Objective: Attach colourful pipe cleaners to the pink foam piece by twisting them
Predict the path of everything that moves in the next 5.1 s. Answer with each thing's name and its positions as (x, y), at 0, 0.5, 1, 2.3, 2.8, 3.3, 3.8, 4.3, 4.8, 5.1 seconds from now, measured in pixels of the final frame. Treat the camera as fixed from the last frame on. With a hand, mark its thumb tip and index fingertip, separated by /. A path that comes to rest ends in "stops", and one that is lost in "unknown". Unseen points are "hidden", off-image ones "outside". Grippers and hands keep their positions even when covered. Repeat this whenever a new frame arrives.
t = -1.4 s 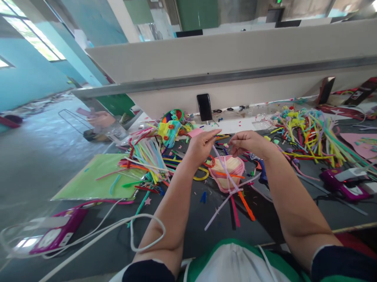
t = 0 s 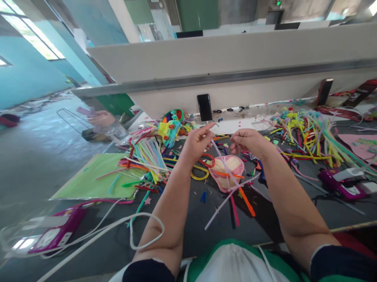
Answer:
lavender and orange pipe cleaner stem with thin wire: (232, 175) (222, 164) (230, 170) (241, 166) (231, 169) (231, 170) (229, 171) (239, 153) (240, 151) (245, 152)
left hand: (212, 134)/(213, 125) (209, 133)/(210, 131) (221, 136)/(223, 135) (232, 141)/(237, 142) (225, 136)/(230, 138) (224, 137)/(229, 139) (223, 136)/(228, 138) (243, 153)/(244, 156) (244, 151)/(244, 153) (248, 154)/(248, 156)
right hand: (230, 138)/(233, 140) (238, 129)/(233, 133) (237, 125)/(232, 125) (256, 127)/(250, 121) (249, 130)/(241, 127) (248, 131)/(239, 130) (245, 131)/(239, 130) (287, 107)/(277, 106) (280, 109)/(269, 113) (275, 114)/(267, 115)

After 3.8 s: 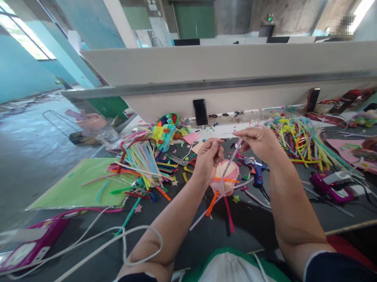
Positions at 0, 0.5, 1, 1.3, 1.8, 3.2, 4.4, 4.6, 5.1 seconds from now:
lavender and orange pipe cleaner stem with thin wire: (224, 175) (233, 157) (235, 155) (239, 156) (237, 158) (218, 142) (216, 148) (218, 148) (220, 147)
left hand: (218, 141)/(223, 142) (237, 158)/(239, 160) (239, 156)/(239, 158) (243, 159)/(243, 161) (242, 159)/(242, 161) (223, 146)/(225, 142) (229, 150)/(226, 148) (230, 152)/(227, 150) (232, 154)/(230, 153)
right hand: (239, 136)/(233, 135) (279, 113)/(269, 113) (272, 115)/(262, 119) (268, 120)/(260, 121) (263, 122)/(259, 122) (230, 139)/(228, 136) (229, 142)/(228, 139) (236, 133)/(233, 132) (244, 129)/(243, 135)

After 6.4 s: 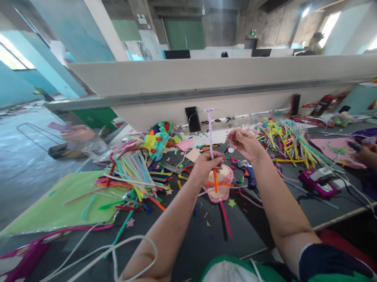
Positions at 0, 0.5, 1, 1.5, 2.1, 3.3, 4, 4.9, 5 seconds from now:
lavender and orange pipe cleaner stem with thin wire: (211, 152) (213, 152) (210, 151) (197, 146) (208, 138) (199, 142) (207, 136) stops
left hand: (224, 158)/(223, 157) (224, 159)/(224, 158) (222, 157)/(221, 155) (207, 147)/(208, 144) (192, 142)/(195, 141) (202, 145)/(205, 144) (188, 141)/(194, 139) unknown
right hand: (237, 132)/(231, 136) (234, 136)/(232, 141) (235, 132)/(228, 133) (201, 160)/(202, 160) (207, 151)/(208, 152) (214, 142)/(205, 149) (216, 141)/(210, 141) (215, 141)/(209, 144) (215, 140)/(210, 144)

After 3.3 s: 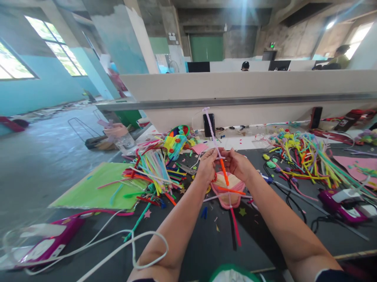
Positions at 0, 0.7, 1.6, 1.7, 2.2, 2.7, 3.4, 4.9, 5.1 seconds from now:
lavender and orange pipe cleaner stem with thin wire: (217, 147) (224, 142) (223, 143) (224, 143) (226, 144) (226, 144) (226, 143) (245, 135) (246, 134)
left hand: (220, 150)/(222, 150) (207, 145)/(213, 143) unknown
right hand: (230, 148)/(222, 154) (233, 147)/(227, 147) (232, 147)/(226, 150) (232, 147)/(226, 150) (232, 147)/(229, 152) (232, 147)/(228, 153) (233, 147)/(227, 151) (251, 142)/(244, 141) (253, 141)/(247, 139)

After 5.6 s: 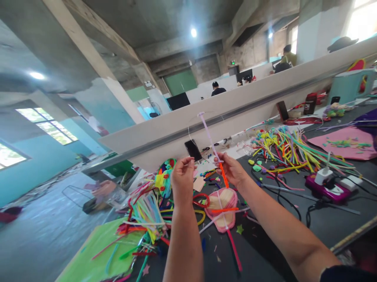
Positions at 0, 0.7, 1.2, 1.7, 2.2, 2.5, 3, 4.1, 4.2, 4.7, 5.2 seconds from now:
lavender and orange pipe cleaner stem with thin wire: (214, 150) (204, 157) (203, 159) (194, 162) (196, 157) (197, 152) (198, 151) (194, 154) (195, 154) (198, 164) (198, 167)
left hand: (194, 161)/(193, 159) (200, 165)/(199, 166) (200, 166)/(201, 170) (191, 166)/(192, 164) (187, 164)/(190, 165) (186, 165)/(191, 167) (192, 167)/(193, 166) (193, 168)/(193, 167) (192, 168)/(192, 165) (180, 164)/(183, 156) (203, 167)/(204, 163)
right hand: (223, 154)/(216, 154) (215, 160)/(208, 162) (214, 162)/(207, 163) (207, 168)/(203, 166) (209, 170)/(205, 162) (211, 169)/(208, 157) (212, 167)/(209, 156) (210, 170)/(206, 160) (210, 169)/(207, 160) (209, 167)/(201, 168) (217, 158)/(216, 158)

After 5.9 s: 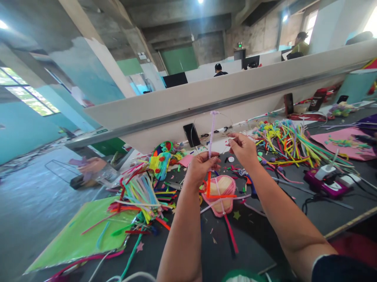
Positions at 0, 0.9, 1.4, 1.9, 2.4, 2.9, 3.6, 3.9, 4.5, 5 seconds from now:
lavender and orange pipe cleaner stem with thin wire: (210, 154) (212, 157) (213, 158) (214, 160) (201, 151) (207, 156) (200, 151) (201, 152) (209, 144) (211, 143)
left hand: (219, 157)/(218, 154) (221, 161)/(221, 158) (222, 162)/(222, 159) (219, 162)/(222, 159) (203, 151)/(203, 150) (208, 153)/(209, 152) (201, 150)/(202, 149) (200, 151)/(203, 147) (204, 154)/(204, 152) (212, 156)/(210, 157)
right hand: (230, 141)/(228, 136) (234, 142)/(231, 134) (234, 139)/(232, 131) (238, 133)/(234, 134) (223, 143)/(221, 143) (216, 150)/(215, 154) (213, 152)/(210, 155) (211, 154)/(207, 157) (218, 147)/(212, 151) (220, 146)/(215, 150)

